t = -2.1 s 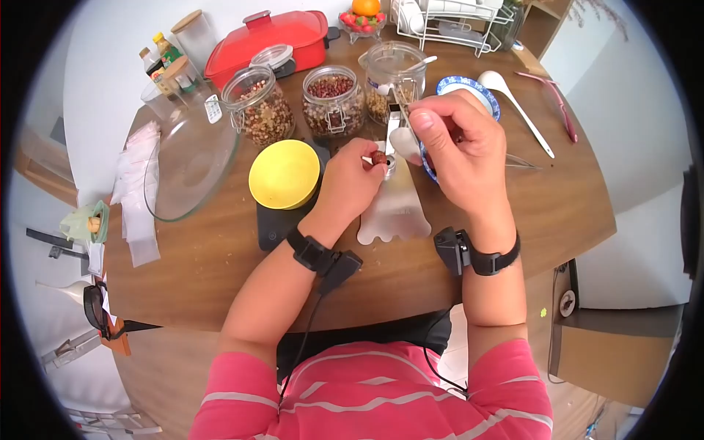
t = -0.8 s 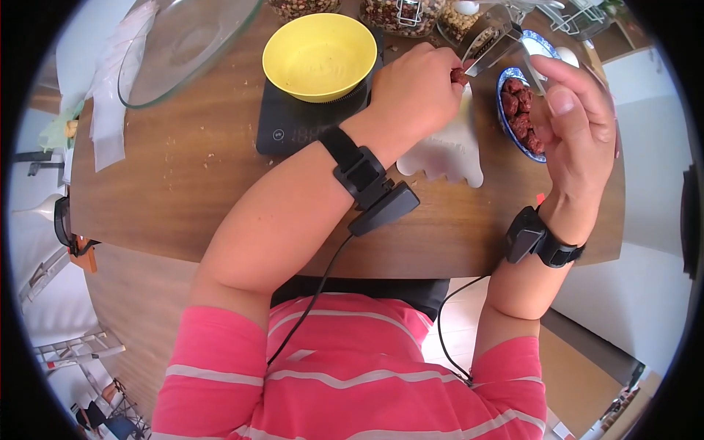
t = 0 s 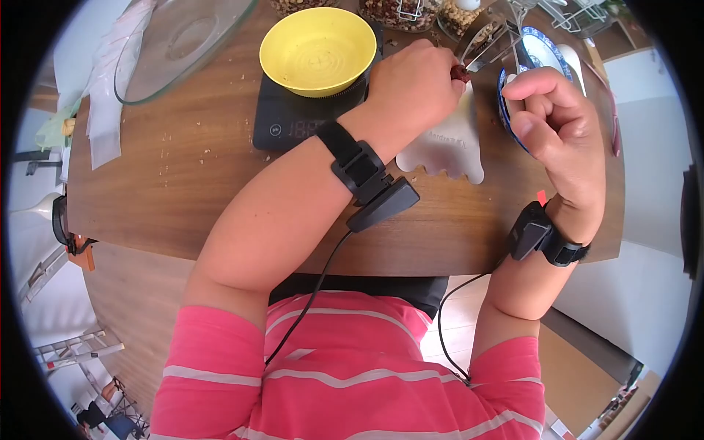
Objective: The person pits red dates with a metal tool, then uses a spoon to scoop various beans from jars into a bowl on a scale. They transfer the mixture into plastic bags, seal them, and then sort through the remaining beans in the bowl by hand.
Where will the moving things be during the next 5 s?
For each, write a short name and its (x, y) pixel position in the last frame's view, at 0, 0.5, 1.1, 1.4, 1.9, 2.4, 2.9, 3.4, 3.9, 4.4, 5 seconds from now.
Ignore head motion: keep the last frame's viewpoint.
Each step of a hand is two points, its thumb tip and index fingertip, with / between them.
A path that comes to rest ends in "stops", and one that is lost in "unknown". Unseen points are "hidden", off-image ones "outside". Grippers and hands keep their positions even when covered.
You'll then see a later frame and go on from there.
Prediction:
red date: (459, 74) (462, 74) (316, 52) (322, 56) (316, 59) (316, 59) (316, 59) (316, 59) (248, 40) (180, 161) hidden
metal date pitter: (453, 119) (463, 116) (448, 99) (444, 97) (449, 100) stops
clear zip bag: (106, 131) (106, 131) (106, 131) (106, 131) (91, 140) (103, 108) (168, 157) (165, 160) (166, 160) (155, 179) (132, 177)
left hand: (460, 85)/(450, 72) (459, 82)/(451, 72) (307, 54)/(310, 50) (321, 58)/(318, 48) (117, 100)/(105, 95) (100, 143)/(97, 140) (135, 215)/(131, 197) (200, 177)/(183, 165) (188, 177)/(186, 171) (171, 184)/(168, 166) (129, 172)/(133, 160)
right hand: (512, 118)/(503, 94) (552, 102)/(553, 55) (575, 85)/(576, 73) (578, 85)/(576, 74) (635, 183)/(642, 171) (436, 140)/(433, 113) (365, 178)/(366, 136) (337, 68)/(327, 52) (250, 48)/(257, 33) (184, 182)/(172, 156) unknown

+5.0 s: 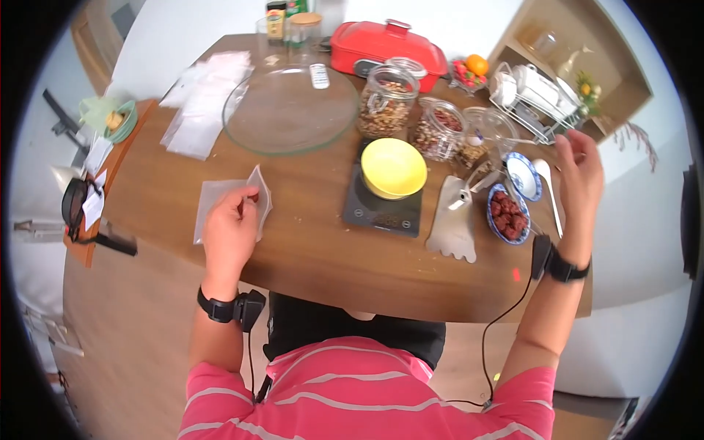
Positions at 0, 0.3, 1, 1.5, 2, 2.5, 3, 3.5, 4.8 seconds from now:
long white spoon: (512, 141) (512, 141) (508, 137) (508, 140) (524, 141) (543, 145) (463, 194) (436, 195) (497, 139)
left hand: (248, 199)/(252, 193) (280, 198)/(278, 188) (365, 156)/(368, 149) (371, 160)/(373, 154) (375, 162)/(376, 157) (363, 154)/(365, 149) stops
right hand: (560, 137)/(567, 134) (533, 139)/(533, 145) (530, 134)/(525, 128) (539, 134)/(535, 135) (562, 153)/(555, 150) (593, 180)/(583, 175) (510, 231)/(506, 223) (463, 229)/(463, 223) (451, 239)/(456, 213)

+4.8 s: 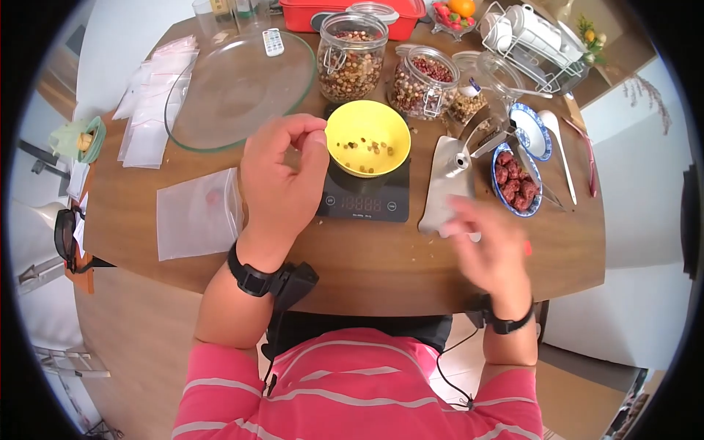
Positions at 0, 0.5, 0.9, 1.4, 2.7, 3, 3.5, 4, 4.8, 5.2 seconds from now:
yellow bowl: (367, 139) (367, 139) (367, 139) (365, 139) (320, 176) (274, 193) (368, 150) (367, 139) stops
clear zip bag: (199, 214) (199, 214) (199, 214) (190, 214) (269, 206) (262, 208) (227, 213) (215, 216) stops
long white spoon: (500, 90) (500, 90) (500, 90) (500, 90) (500, 90) (500, 90) (500, 90) (500, 90) (510, 85) (506, 47)
left hand: (317, 136)/(319, 124) (323, 139)/(324, 131) (322, 141)/(321, 124) (245, 210)/(217, 202) (305, 188)/(306, 203) (279, 193)/(286, 204) (267, 205)/(262, 212) (289, 207)/(270, 201) (365, 183)/(325, 114) (336, 193)/(298, 127)
right hand: (448, 231)/(453, 197) (398, 245)/(399, 208) (408, 203)/(418, 185) (394, 137)/(414, 140) (324, 234)/(354, 154) (297, 252)/(312, 165) (398, 152)/(394, 149) (449, 220)/(469, 194) (541, 87)/(544, 84) (556, 54)/(551, 52)

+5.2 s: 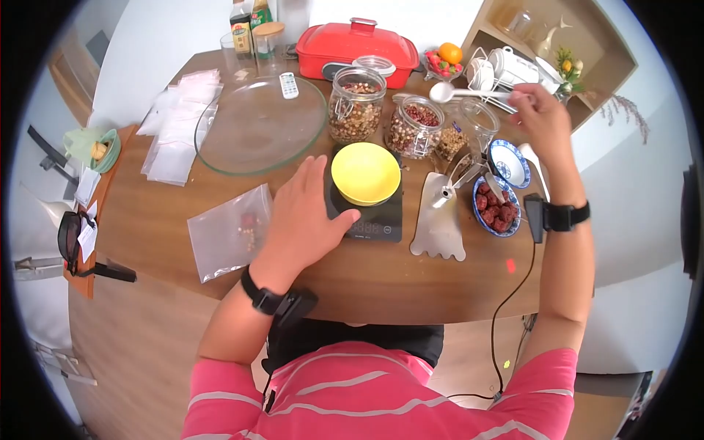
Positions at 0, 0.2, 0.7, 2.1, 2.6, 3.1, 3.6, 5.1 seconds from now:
yellow bowl: (365, 174) (365, 174) (365, 174) (365, 174) (365, 174) (365, 174) (365, 174) (373, 187)
clear zip bag: (231, 232) (231, 232) (231, 232) (231, 232) (231, 232) (231, 232) (231, 232) (265, 224)
long white spoon: (479, 93) (467, 102) (451, 106) (409, 195) (522, 128) (495, 130) (486, 128) (486, 128)
left hand: (343, 213)/(316, 161) (365, 201)/(338, 148) (344, 216)/(322, 164) (311, 286)/(312, 276) (318, 287)/(320, 274) (320, 284)/(319, 273) (321, 282)/(321, 270) (290, 208)/(289, 219)
right hand: (517, 94)/(515, 92) (497, 98)/(496, 98) (489, 102)/(485, 103) (437, 223)/(441, 212) (547, 195)/(556, 182) (532, 139)/(522, 139) (395, 260)/(397, 230) (402, 182)/(394, 183)

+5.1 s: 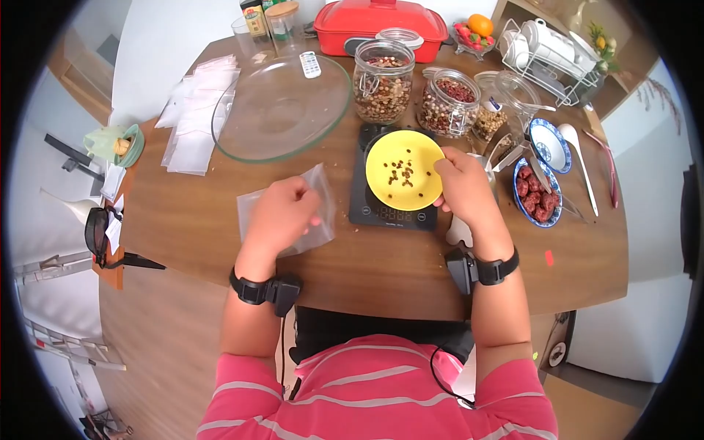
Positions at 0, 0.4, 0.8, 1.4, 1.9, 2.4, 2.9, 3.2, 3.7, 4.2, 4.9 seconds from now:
yellow bowl: (405, 170) (382, 162) (350, 177) (407, 153) (401, 156) stops
clear zip bag: (288, 212) (309, 212) (307, 216) (296, 207) (284, 208) (285, 201) (272, 194) stops
long white spoon: (525, 106) (525, 106) (525, 106) (525, 106) (525, 106) (525, 106) (523, 106) (559, 77) (410, 45) (425, 51) (438, 51)
left hand: (313, 196)/(313, 207) (339, 195)/(338, 207) (337, 193)/(342, 203) (306, 195)/(301, 195) (351, 215)/(335, 163) (342, 224)/(353, 198) (337, 212)/(334, 192) (327, 199)/(323, 188) (319, 193)/(314, 187) stops
right hand: (437, 164)/(428, 165) (409, 158)/(415, 143) (353, 221)/(380, 158) (434, 155)/(426, 140) (427, 162)/(430, 156) (553, 152)/(568, 144) (545, 101)/(547, 106) (590, 82)/(589, 69) (438, 19)/(431, 11) (460, 30)/(451, 33) (482, 35)/(473, 38)

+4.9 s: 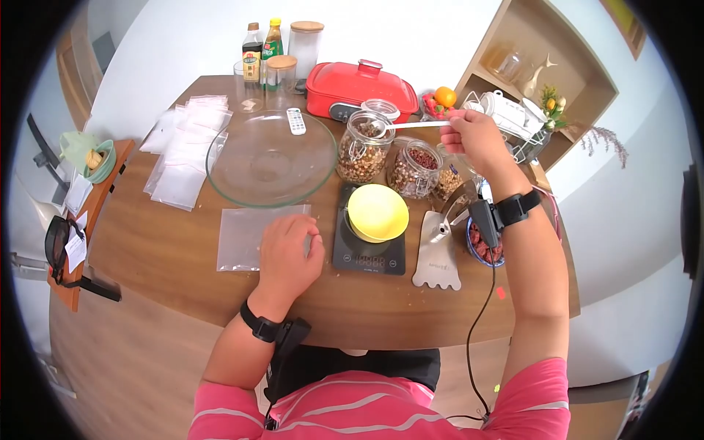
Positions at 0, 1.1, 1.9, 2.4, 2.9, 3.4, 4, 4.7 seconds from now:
long white spoon: (414, 125) (403, 124) (410, 126) (427, 119) (470, 169) (424, 230) (408, 238) (504, 173)
left hand: (314, 239)/(312, 231) (314, 239)/(313, 233) (313, 238)/(311, 232) (314, 238)/(312, 231) (314, 238)/(312, 231) (321, 240)/(319, 235) (355, 289)/(355, 287) (353, 280)/(352, 277)
right hand: (453, 117)/(446, 119) (440, 113)/(434, 116) (454, 122)/(445, 123) (484, 128)/(475, 127) (538, 200)/(524, 194) (480, 254)/(468, 251) (439, 271)/(440, 260) (538, 198)/(533, 195)

